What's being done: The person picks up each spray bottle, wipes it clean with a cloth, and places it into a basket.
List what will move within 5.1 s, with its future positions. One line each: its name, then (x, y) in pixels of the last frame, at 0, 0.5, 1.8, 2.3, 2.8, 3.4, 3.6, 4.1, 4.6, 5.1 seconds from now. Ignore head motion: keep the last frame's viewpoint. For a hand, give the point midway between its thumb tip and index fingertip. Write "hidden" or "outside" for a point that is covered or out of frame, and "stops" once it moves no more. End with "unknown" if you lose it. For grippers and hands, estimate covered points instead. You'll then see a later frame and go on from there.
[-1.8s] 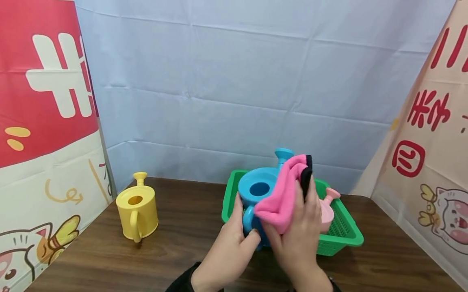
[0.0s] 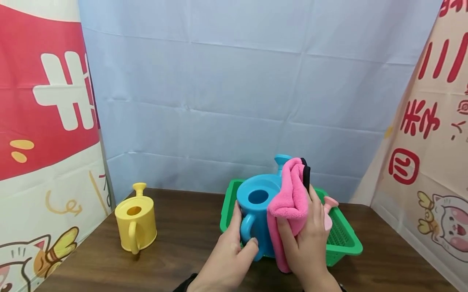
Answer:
blue watering can: (261, 214) (260, 211) (250, 203) (257, 212) (265, 219) (252, 206) (252, 208) (270, 223) (261, 217) (246, 197)
pink cloth with black trim: (290, 205) (282, 204) (264, 202) (280, 207) (297, 208) (270, 200) (270, 201) (298, 208) (284, 204) (263, 201)
left hand: (256, 213) (254, 211) (249, 206) (254, 213) (259, 217) (253, 210) (254, 212) (265, 223) (261, 219) (248, 201)
right hand: (294, 196) (285, 201) (268, 206) (284, 198) (297, 201) (276, 205) (277, 204) (301, 195) (289, 196) (269, 207)

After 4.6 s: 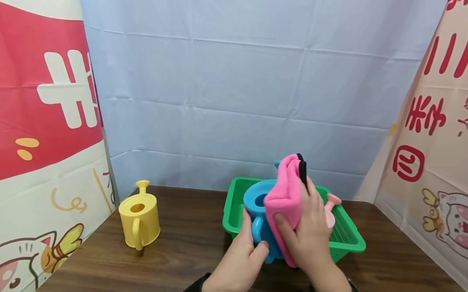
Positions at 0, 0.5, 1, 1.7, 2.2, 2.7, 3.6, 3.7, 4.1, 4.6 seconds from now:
blue watering can: (263, 215) (249, 195) (257, 203) (252, 200) (253, 196) (265, 214) (264, 215) (270, 219) (260, 213) (259, 209)
pink cloth with black trim: (286, 202) (265, 198) (278, 203) (275, 204) (272, 205) (292, 206) (290, 206) (301, 209) (283, 205) (279, 203)
left hand: (263, 217) (250, 198) (256, 208) (250, 199) (252, 202) (259, 212) (260, 212) (263, 215) (257, 212) (260, 212)
right hand: (291, 193) (271, 204) (283, 199) (279, 200) (277, 202) (293, 197) (296, 195) (304, 195) (290, 198) (286, 200)

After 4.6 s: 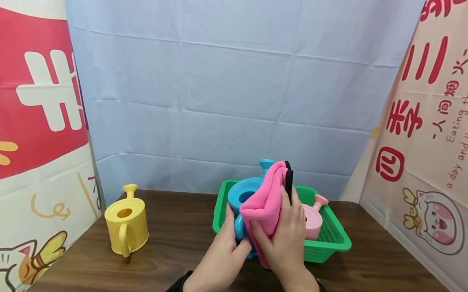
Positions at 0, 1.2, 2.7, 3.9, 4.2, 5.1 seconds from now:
pink cloth with black trim: (266, 204) (269, 202) (280, 205) (263, 206) (274, 208) (265, 206)
left hand: (247, 213) (246, 212) (247, 213) (236, 205) (242, 211) (241, 208)

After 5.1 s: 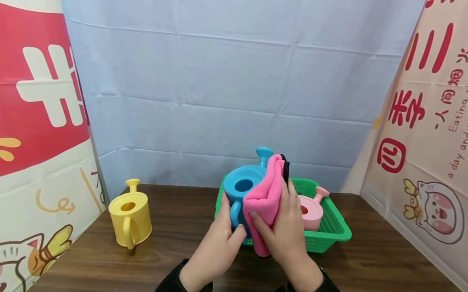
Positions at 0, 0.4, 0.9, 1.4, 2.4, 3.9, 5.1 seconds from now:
blue watering can: (245, 200) (252, 211) (238, 194) (256, 209) (254, 207) (241, 195) (238, 198)
pink cloth with black trim: (265, 200) (279, 200) (253, 194) (287, 200) (283, 199) (260, 195) (271, 201)
left hand: (242, 202) (248, 208) (239, 198) (250, 209) (250, 208) (240, 197) (248, 203)
right hand: (271, 194) (282, 191) (259, 201) (288, 191) (283, 192) (267, 198) (277, 190)

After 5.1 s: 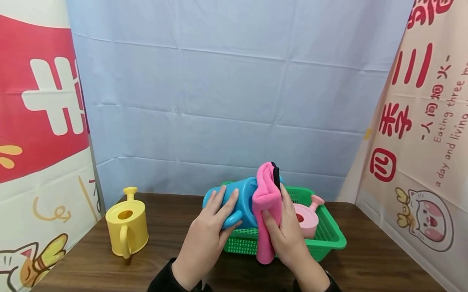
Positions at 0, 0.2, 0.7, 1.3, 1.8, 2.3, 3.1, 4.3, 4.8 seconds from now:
blue watering can: (235, 203) (231, 203) (237, 208) (226, 206) (242, 207) (230, 207) (239, 195) (244, 196) (254, 202)
pink cloth with black trim: (267, 206) (254, 203) (272, 203) (249, 206) (282, 201) (254, 205) (272, 203) (281, 201) (293, 196)
left hand: (245, 208) (246, 210) (252, 216) (247, 212) (254, 214) (249, 213) (220, 189) (225, 191) (235, 199)
right hand: (272, 195) (261, 203) (277, 192) (257, 211) (283, 194) (261, 206) (269, 203) (281, 199) (296, 191)

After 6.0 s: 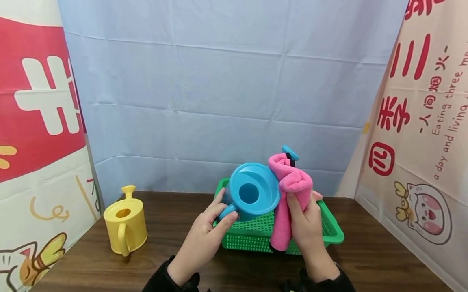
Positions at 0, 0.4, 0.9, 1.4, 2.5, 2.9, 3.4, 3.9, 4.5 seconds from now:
blue watering can: (252, 191) (247, 194) (244, 197) (242, 199) (241, 214) (243, 219) (263, 231) (255, 228) (263, 228)
pink cloth with black trim: (290, 193) (294, 194) (290, 200) (279, 201) (259, 203) (262, 202) (283, 208) (264, 199) (283, 206)
left hand: (239, 218) (242, 221) (245, 230) (243, 238) (250, 252) (256, 254) (266, 267) (262, 259) (264, 263)
right hand: (293, 193) (298, 188) (294, 198) (281, 194) (261, 208) (261, 209) (278, 196) (264, 200) (278, 195)

